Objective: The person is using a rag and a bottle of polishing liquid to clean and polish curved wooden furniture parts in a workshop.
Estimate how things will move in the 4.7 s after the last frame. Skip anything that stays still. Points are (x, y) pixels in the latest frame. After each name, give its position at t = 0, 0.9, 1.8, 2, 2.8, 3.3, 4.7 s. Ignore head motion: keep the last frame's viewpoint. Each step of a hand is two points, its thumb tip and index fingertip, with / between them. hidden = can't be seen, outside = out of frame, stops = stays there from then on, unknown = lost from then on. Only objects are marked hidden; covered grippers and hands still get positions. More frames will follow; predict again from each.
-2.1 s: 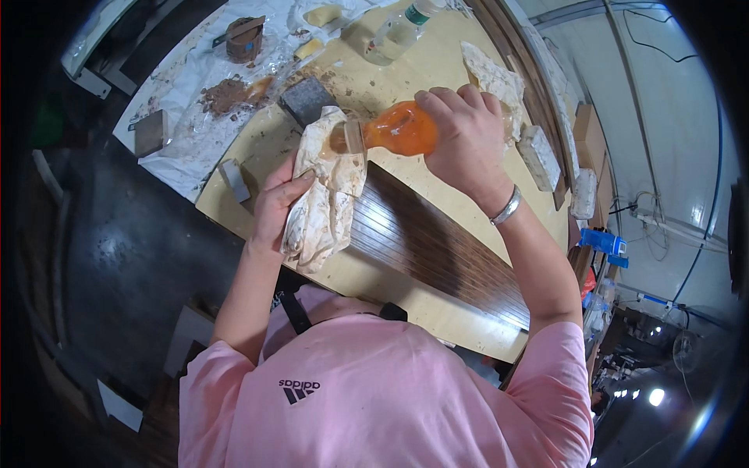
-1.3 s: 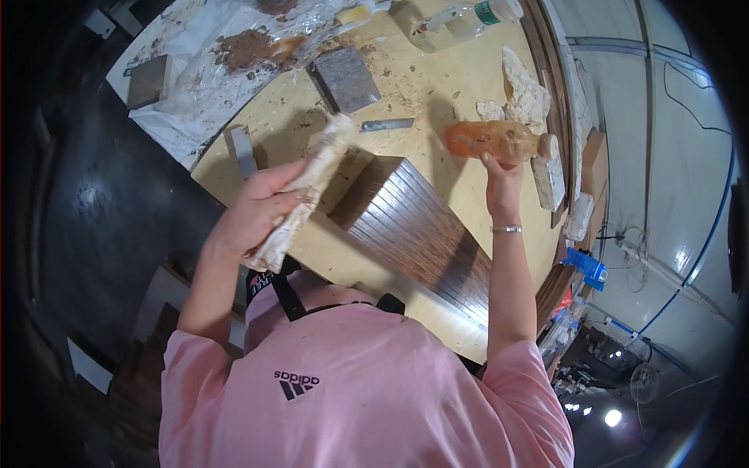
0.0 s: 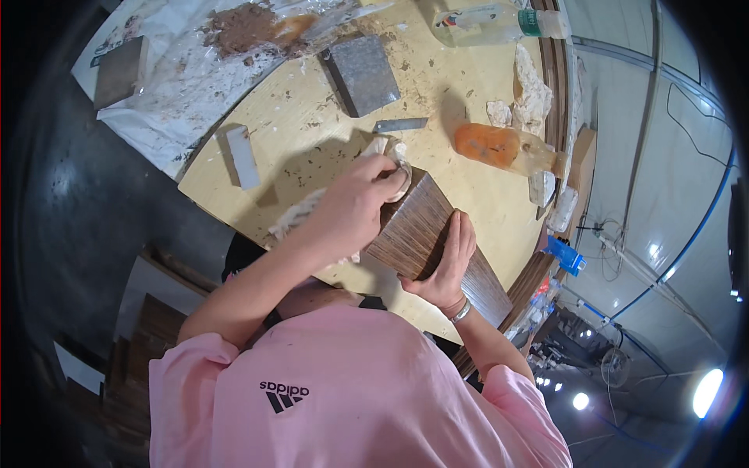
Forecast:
stained white rag: (380, 170) (352, 173) (303, 253) (328, 201) (325, 252) (416, 219) (499, 300)
stack of brown wooden slats: (435, 243) (429, 241) (425, 238) (424, 239) (441, 254) (456, 271) (483, 292)
left hand: (368, 191)/(398, 173) (356, 209)/(379, 197) (288, 265)/(312, 258) (318, 235)/(338, 212) (319, 245)/(329, 229) (385, 281)/(438, 233) (474, 318)/(496, 307)
right hand: (395, 275)/(457, 215) (397, 274)/(457, 214) (396, 277)/(457, 216) (395, 277)/(455, 214) (390, 270)/(452, 211) (447, 296)/(491, 264) (501, 302)/(497, 287)

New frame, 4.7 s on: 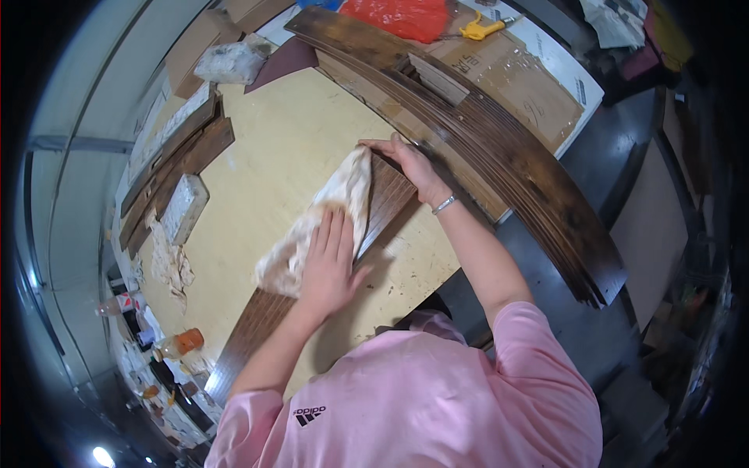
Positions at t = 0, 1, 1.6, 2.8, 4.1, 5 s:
stained white rag: (322, 222) (250, 325) (378, 266) (471, 246) (451, 290) (296, 306)
stack of brown wooden slats: (310, 263) (313, 259) (309, 276) (321, 315) (299, 322) (347, 305)
left hand: (374, 260)/(350, 208) (292, 335)/(264, 312) (351, 279)/(315, 226) (380, 351)/(355, 303) (365, 346)/(350, 303) (272, 324)/(283, 317)
right hand: (389, 135)/(366, 145) (382, 134)/(359, 143) (400, 245)/(387, 226) (442, 266)/(432, 247) (448, 299)/(447, 293) (277, 251)/(268, 247)

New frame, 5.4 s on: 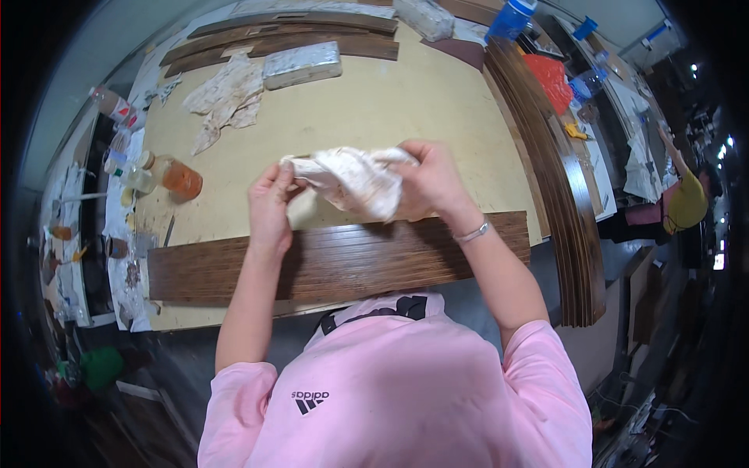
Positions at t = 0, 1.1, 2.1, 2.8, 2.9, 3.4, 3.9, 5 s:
stained white rag: (351, 181) (254, 173) (287, 185) (290, 191) (290, 194) (288, 195) (478, 188) (515, 245)
bottle of orange polish: (173, 175) (173, 175) (173, 175) (227, 177) (229, 180) (223, 183) (176, 180) (174, 185)
stack of brown wooden slats: (345, 261) (345, 261) (345, 261) (345, 261) (345, 261) (345, 261) (345, 261) (357, 230)
left hand: (288, 162)/(303, 164) (180, 179)/(188, 177) (184, 180)/(172, 170) (238, 182)/(239, 153) (234, 183)/(242, 157) (224, 186)/(234, 160) (190, 181)/(178, 165) (433, 284)/(448, 226)
right hand: (387, 171)/(383, 163) (322, 152)/(321, 157) (290, 177)/(287, 162) (295, 178)/(295, 162) (297, 181)/(296, 165) (296, 184)/(293, 167) (517, 190)/(515, 168) (512, 263)/(522, 239)

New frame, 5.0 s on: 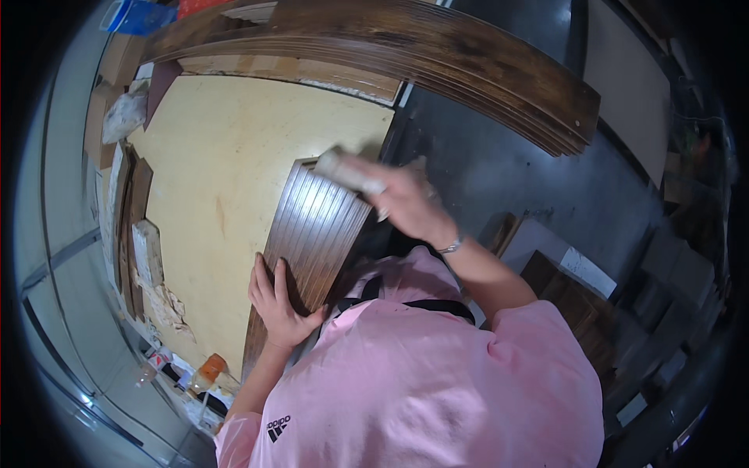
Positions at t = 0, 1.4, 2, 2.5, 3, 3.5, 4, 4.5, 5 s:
stained white rag: (357, 175) (406, 226) (404, 207) (395, 191) (427, 159) (277, 243) (206, 328) (198, 322) (198, 322)
stack of brown wooden slats: (302, 252) (308, 268) (311, 260) (309, 270) (301, 300) (263, 374) (307, 294) (291, 338) (304, 332)
left hand: (328, 305)/(280, 260) (327, 309)/(280, 267) (330, 304)/(282, 262) (330, 302)/(286, 259) (336, 290)/(290, 248) (283, 352)/(224, 333) (204, 375)/(195, 371) (254, 415)/(253, 400) (251, 408)/(250, 393)
right hand: (379, 193)/(357, 157) (400, 210)/(391, 190) (362, 205)/(365, 193) (355, 200)/(354, 184) (366, 167)/(378, 153) (211, 331)/(215, 320) (345, 105)/(349, 79) (374, 91)/(358, 92) (361, 102)/(347, 100)

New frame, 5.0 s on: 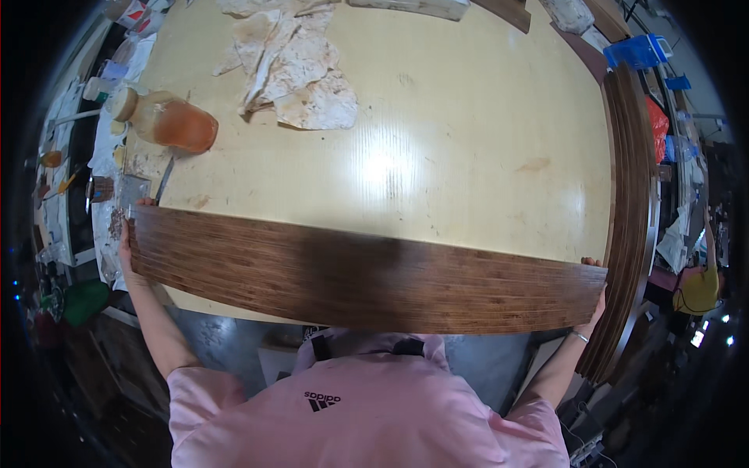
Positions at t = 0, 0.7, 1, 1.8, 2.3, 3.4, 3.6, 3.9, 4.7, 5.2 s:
stack of brown wooden slats: (365, 278) (383, 315) (384, 314) (391, 312) (385, 269) (398, 254) (399, 252) (400, 251) (418, 241) (428, 238)
left hand: (122, 218)/(141, 200) (160, 276)/(172, 287) (153, 270)/(176, 294) (147, 289)/(166, 290) (162, 228)/(176, 269) (160, 208)/(160, 250) (151, 224)/(168, 258) (156, 235)/(162, 251) (157, 246)/(174, 253) (162, 257)/(158, 254)
right hand: (608, 281)/(597, 260) (606, 255)/(597, 259) (610, 245)/(598, 251) (628, 253)/(612, 255) (607, 211)/(601, 238) (617, 210)/(599, 222) (616, 210)/(599, 225) (618, 211)/(600, 223) (614, 237)/(600, 238) (611, 243)/(596, 247)

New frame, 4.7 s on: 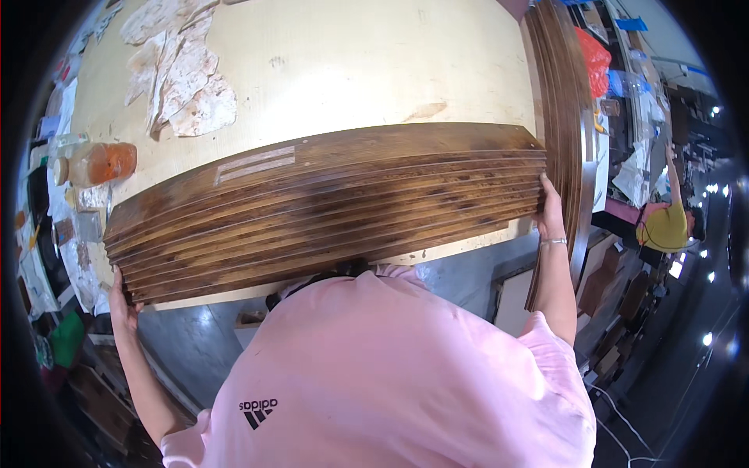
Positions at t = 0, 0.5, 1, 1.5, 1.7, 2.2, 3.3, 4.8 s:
stained white rag: (190, 88) (190, 88) (190, 88) (190, 88) (190, 88) (190, 88) (190, 88) (128, 154)
stack of brown wooden slats: (328, 205) (344, 201) (342, 202) (341, 166) (339, 165) (325, 167) (290, 173) (304, 176)
single notched wooden slat: hidden hidden hidden (343, 249) (343, 249) (329, 245) hidden hidden
left hand: (116, 266)/(132, 267) (122, 274)/(120, 273) (342, 229)/(343, 141) (327, 210)/(359, 141) (321, 195)/(352, 127) (278, 290)/(276, 243) (175, 233)/(146, 206) (95, 177)/(101, 153)
right hand: (544, 173)/(530, 175) (541, 179)/(527, 184) (540, 174)/(529, 179) (542, 146)/(540, 152) (464, 155)/(497, 98) (389, 187)/(387, 116) (410, 194)/(391, 129) (411, 204)/(395, 137)

